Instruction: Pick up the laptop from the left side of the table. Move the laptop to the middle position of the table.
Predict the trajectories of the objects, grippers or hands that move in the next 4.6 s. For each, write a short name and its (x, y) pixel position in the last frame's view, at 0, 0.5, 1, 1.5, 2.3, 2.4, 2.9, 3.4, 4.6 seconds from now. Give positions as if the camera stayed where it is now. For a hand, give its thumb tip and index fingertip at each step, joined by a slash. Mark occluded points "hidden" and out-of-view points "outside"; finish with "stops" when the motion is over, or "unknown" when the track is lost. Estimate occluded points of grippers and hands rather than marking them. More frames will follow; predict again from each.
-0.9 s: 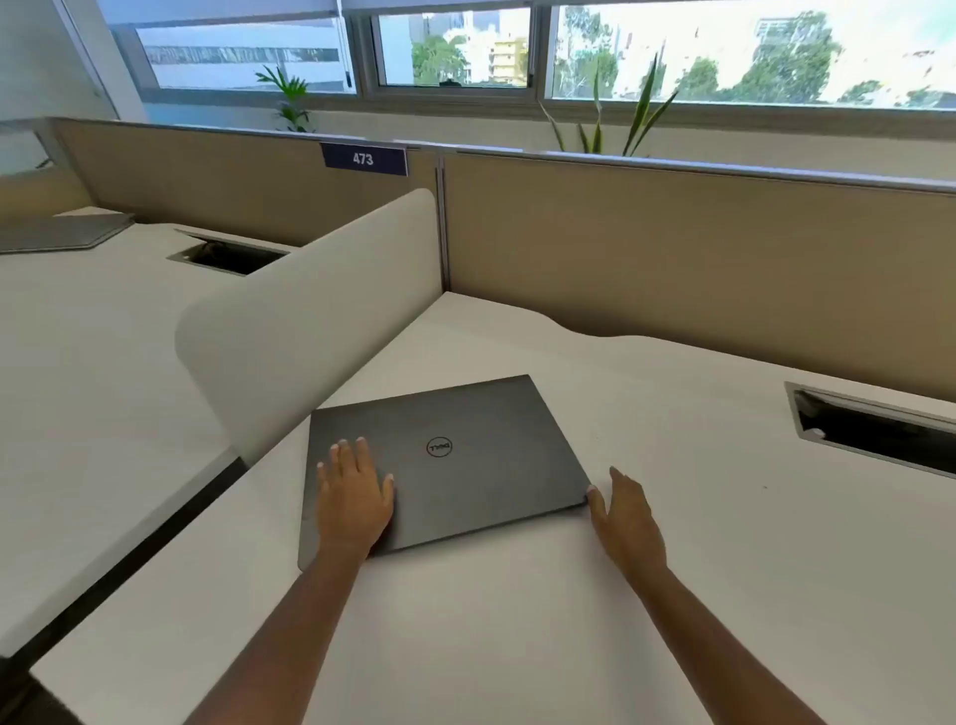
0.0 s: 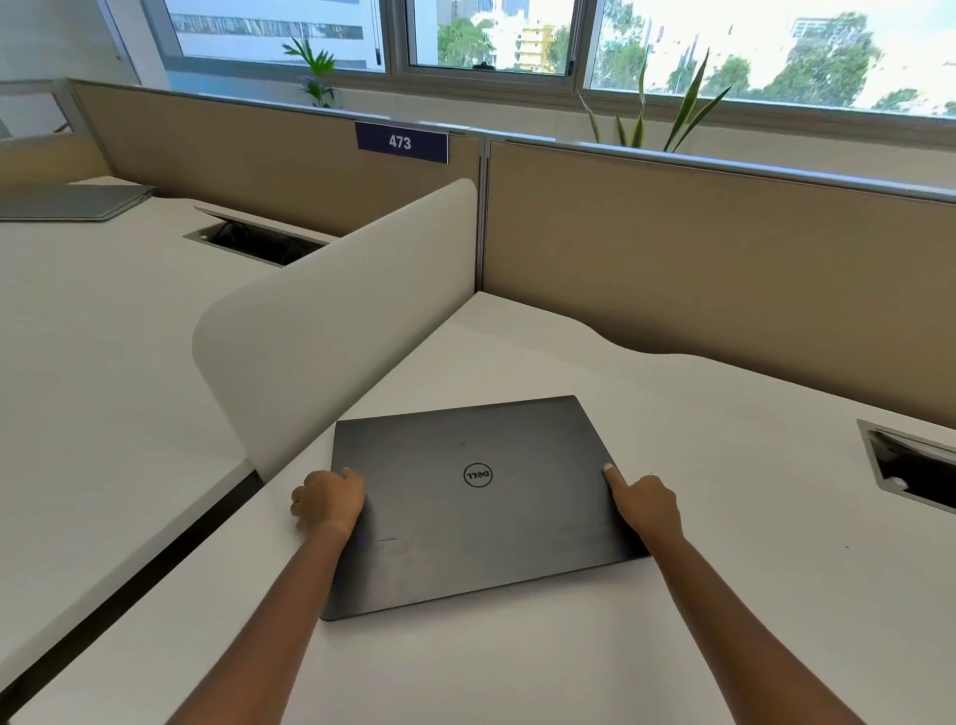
dark gray Dell laptop: (480, 493) (532, 522) (775, 602) outside outside outside outside outside outside
left hand: (343, 473)/(326, 493) (382, 486)/(370, 516) (585, 525)/(564, 547) (849, 635)/(814, 655) (889, 611)/(841, 623) (887, 603)/(842, 617) (881, 587)/(840, 603) (914, 620)/(861, 610) outside/(925, 653)
right hand: (610, 465)/(630, 494) (670, 492)/(707, 545) outside outside outside outside outside outside outside

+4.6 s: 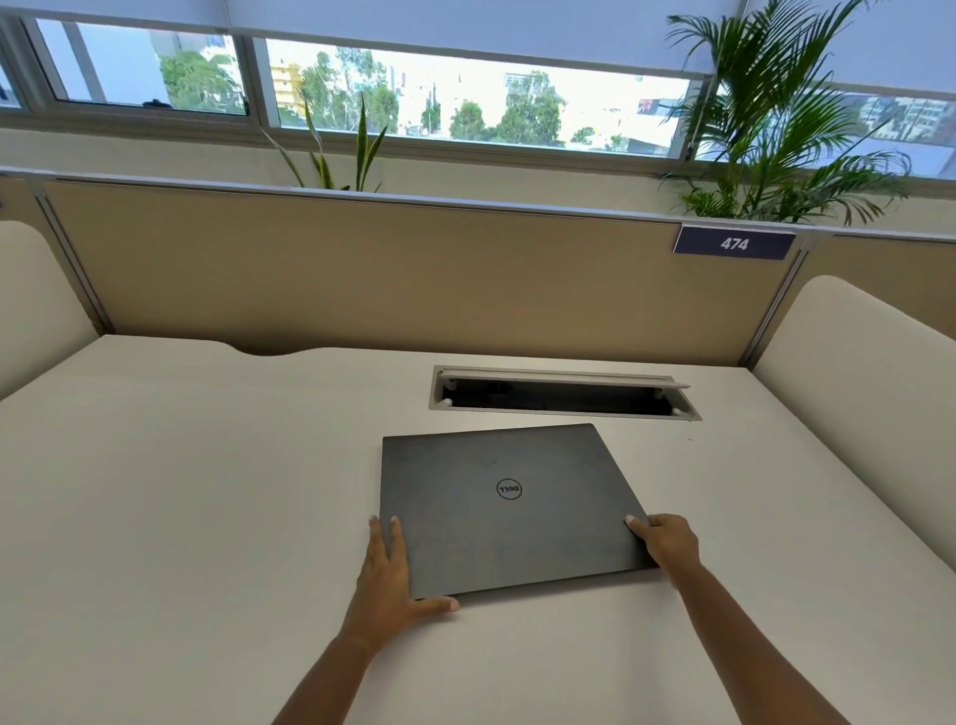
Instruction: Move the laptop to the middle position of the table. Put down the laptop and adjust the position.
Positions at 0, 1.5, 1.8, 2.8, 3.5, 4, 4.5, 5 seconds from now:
left hand: (464, 601)/(387, 511) (451, 601)/(400, 502) (451, 597)/(396, 500) (451, 593)/(395, 493) (453, 588)/(393, 494) (430, 577)/(380, 518) (429, 577)/(379, 523) (495, 547)/(440, 501)
right hand: (628, 522)/(635, 549) (633, 533)/(641, 533) (627, 561)/(640, 555) (633, 592)/(643, 543) (630, 583)/(646, 539) (631, 586)/(642, 545) (630, 587)/(641, 549) (562, 547)/(585, 515)

